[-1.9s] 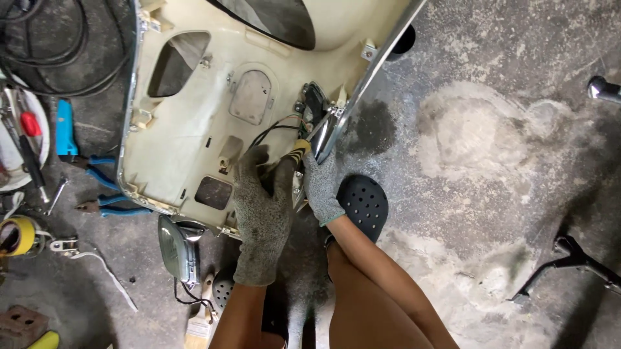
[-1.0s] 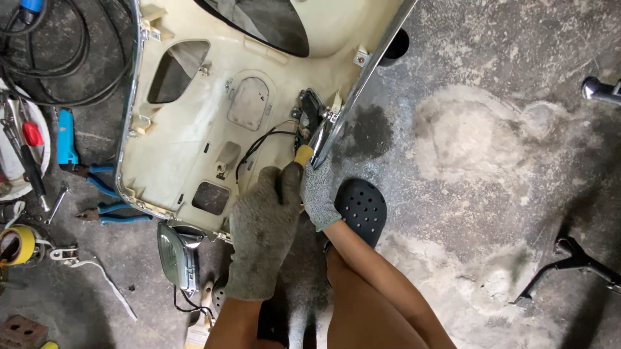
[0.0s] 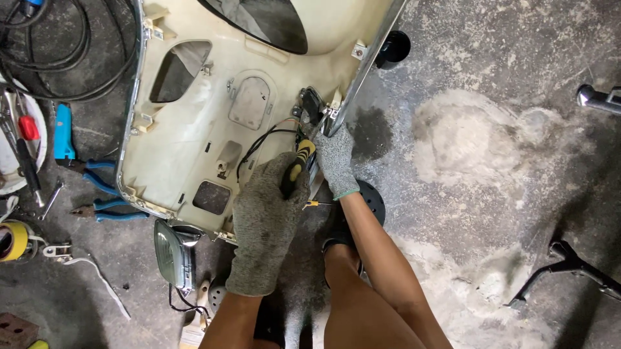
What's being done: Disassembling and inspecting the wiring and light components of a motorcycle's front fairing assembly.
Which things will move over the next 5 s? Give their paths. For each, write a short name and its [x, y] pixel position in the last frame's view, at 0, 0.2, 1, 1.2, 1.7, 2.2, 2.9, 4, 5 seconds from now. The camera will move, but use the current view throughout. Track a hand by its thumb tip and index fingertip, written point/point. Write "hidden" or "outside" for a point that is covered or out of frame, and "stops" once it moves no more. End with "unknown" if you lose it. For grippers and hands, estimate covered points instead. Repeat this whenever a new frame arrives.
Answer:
yellow and black screwdriver: [306, 148] [302, 150] [310, 154] [311, 153] [316, 156] [229, 193] [120, 237] [169, 256] [90, 240]
black turn signal light with wires: [175, 254] [175, 254] [175, 254] [175, 254] [175, 254] [175, 254] [175, 254] [178, 238] [149, 217]
left hand: [301, 170]/[291, 157] [286, 167]/[289, 159] [309, 172]/[304, 165] [317, 177]/[306, 163] [317, 179]/[304, 161] [216, 228]/[205, 193] [141, 258]/[144, 251] [190, 259]/[165, 255] [125, 278]/[138, 237]
right hand: [319, 133]/[324, 123] [316, 134]/[322, 126] [321, 136]/[328, 127] [317, 137]/[331, 126] [321, 141]/[336, 125] [304, 150]/[333, 133] [307, 183]/[316, 181] [336, 164]/[345, 150] [271, 203]/[279, 164]

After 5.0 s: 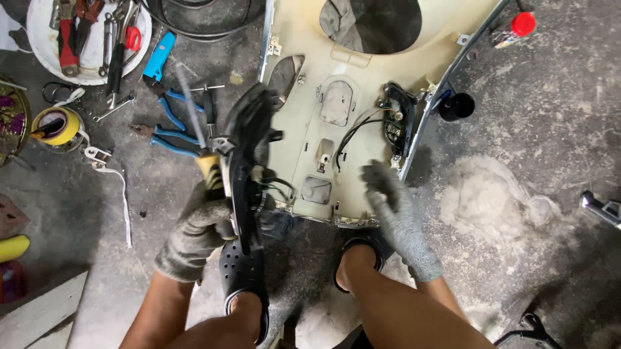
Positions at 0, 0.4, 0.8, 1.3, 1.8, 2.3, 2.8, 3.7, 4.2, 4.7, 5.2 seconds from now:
cream plastic front fairing: [338, 92] [338, 92] [338, 92] [338, 92] [338, 92] [338, 92] [338, 92] [353, 88] [350, 90] [346, 94] [347, 88]
yellow and black screwdriver: [208, 163] [252, 154] [263, 186] [217, 195] [231, 180] [251, 100] [269, 46] [286, 60] [267, 83] [259, 92] [258, 112]
black turn signal light with wires: [248, 165] [286, 180] [298, 194] [286, 174] [283, 187] [277, 176] [288, 103] [291, 93] [290, 94] [285, 100] [288, 91]
left hand: [230, 208]/[240, 177] [253, 223]/[272, 186] [260, 227]/[287, 195] [250, 205]/[254, 197] [258, 184]/[249, 174] [271, 132]/[253, 138] [284, 61]/[279, 60] [294, 66]/[287, 66] [285, 96]/[266, 84] [275, 95]/[265, 92] [278, 126]/[264, 102]
right hand: [368, 190]/[373, 163] [305, 208]/[313, 171] [322, 185]/[330, 163] [304, 162]/[308, 147] [295, 171]/[297, 163] [296, 153]/[301, 166] [312, 159]/[301, 140] [291, 145]/[292, 142] [300, 116]/[305, 124] [311, 131]/[301, 123] [298, 119]/[301, 93]

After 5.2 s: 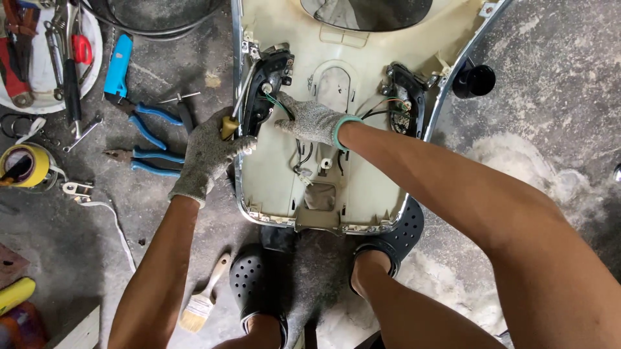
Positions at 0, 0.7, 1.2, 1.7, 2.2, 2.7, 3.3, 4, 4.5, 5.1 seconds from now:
black turn signal light with wires: [264, 89] [265, 87] [266, 88] [266, 87] [267, 87] [268, 86] [273, 86] [270, 86] [273, 85] [277, 85]
left hand: [255, 141]/[236, 111] [246, 131]/[235, 120] [246, 130]/[234, 122] [247, 131]/[235, 126] [254, 142]/[237, 120] [252, 138]/[237, 122] [249, 131]/[239, 128] [250, 134]/[237, 126] [253, 135]/[239, 129] [257, 133]/[241, 127]
right hand: [279, 125]/[280, 91] [277, 104]/[284, 75] [287, 115]/[304, 73] [278, 115]/[297, 77] [280, 123]/[297, 80] [278, 123]/[294, 80] [283, 121]/[291, 81] [285, 120]/[289, 81] [288, 115]/[293, 81] [293, 113]/[298, 83]

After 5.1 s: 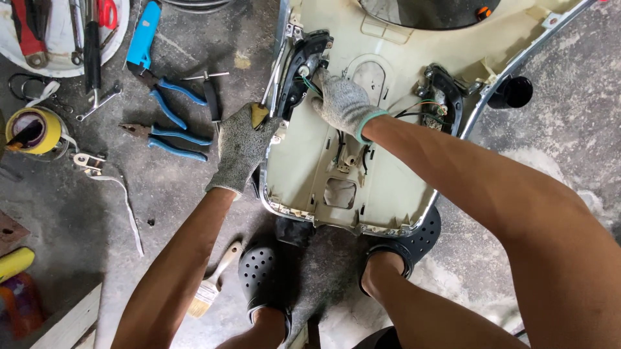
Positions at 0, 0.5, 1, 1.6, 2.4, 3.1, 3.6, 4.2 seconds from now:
yellow and black screwdriver: [259, 113] [273, 69] [275, 73] [219, 115] [238, 155] [284, 161] [283, 155] [284, 155]
left hand: [280, 119]/[263, 111] [296, 82]/[277, 74] [295, 86]/[273, 77] [246, 139]/[241, 105] [246, 173]/[247, 141] [282, 186]/[280, 151] [282, 179]/[280, 146] [282, 178]/[281, 146]
right hand: [315, 102]/[323, 71] [372, 86]/[366, 71] [353, 80]/[348, 60] [352, 86]/[350, 70] [345, 90]/[350, 71] [336, 95]/[332, 87] [335, 95]/[327, 88] [332, 96]/[328, 90]

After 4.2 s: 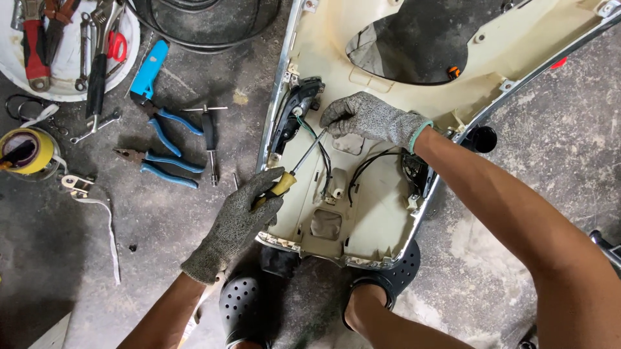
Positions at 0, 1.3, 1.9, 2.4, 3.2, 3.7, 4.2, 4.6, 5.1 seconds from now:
yellow and black screwdriver: [285, 181] [300, 164] [300, 161] [299, 158] [309, 140] [304, 140] [301, 131] [304, 123] [299, 117]
left hand: [282, 203]/[282, 173] [305, 182]/[296, 159] [305, 180]/[296, 156] [305, 176]/[295, 154] [322, 169]/[300, 125] [279, 167]/[312, 175] [297, 170]/[277, 146] [325, 153]/[284, 118] [302, 156]/[287, 116]
right hand: [330, 130]/[325, 125] [315, 142]/[307, 112] [311, 144]/[305, 114] [314, 145]/[304, 116] [312, 129]/[304, 140] [305, 125]/[297, 138] [311, 178]/[317, 174] [305, 193]/[305, 183] [310, 186]/[299, 162]

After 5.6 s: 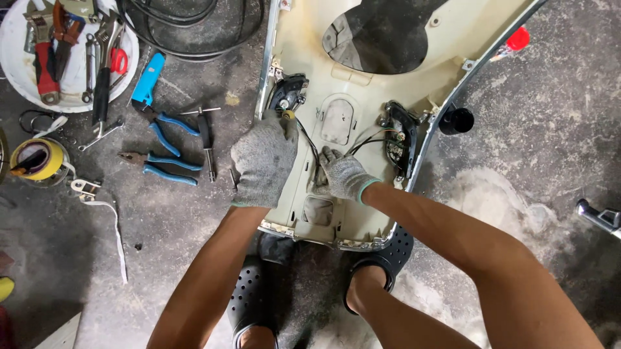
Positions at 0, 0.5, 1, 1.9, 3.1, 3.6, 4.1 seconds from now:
yellow and black screwdriver: [288, 116] [288, 122] [289, 126] [283, 125] [287, 136] [288, 134] [283, 134]
left hand: [292, 123]/[268, 125] [299, 129]/[270, 123] [294, 135]/[276, 130] [282, 134]/[276, 130] [287, 165]/[283, 137] [282, 161]/[276, 133] [280, 163]/[275, 139]
right hand: [316, 193]/[322, 152] [333, 187]/[321, 164] [323, 177]/[325, 166] [320, 176]/[324, 163] [319, 186]/[323, 167] [325, 189]/[331, 173] [324, 188]/[331, 173]

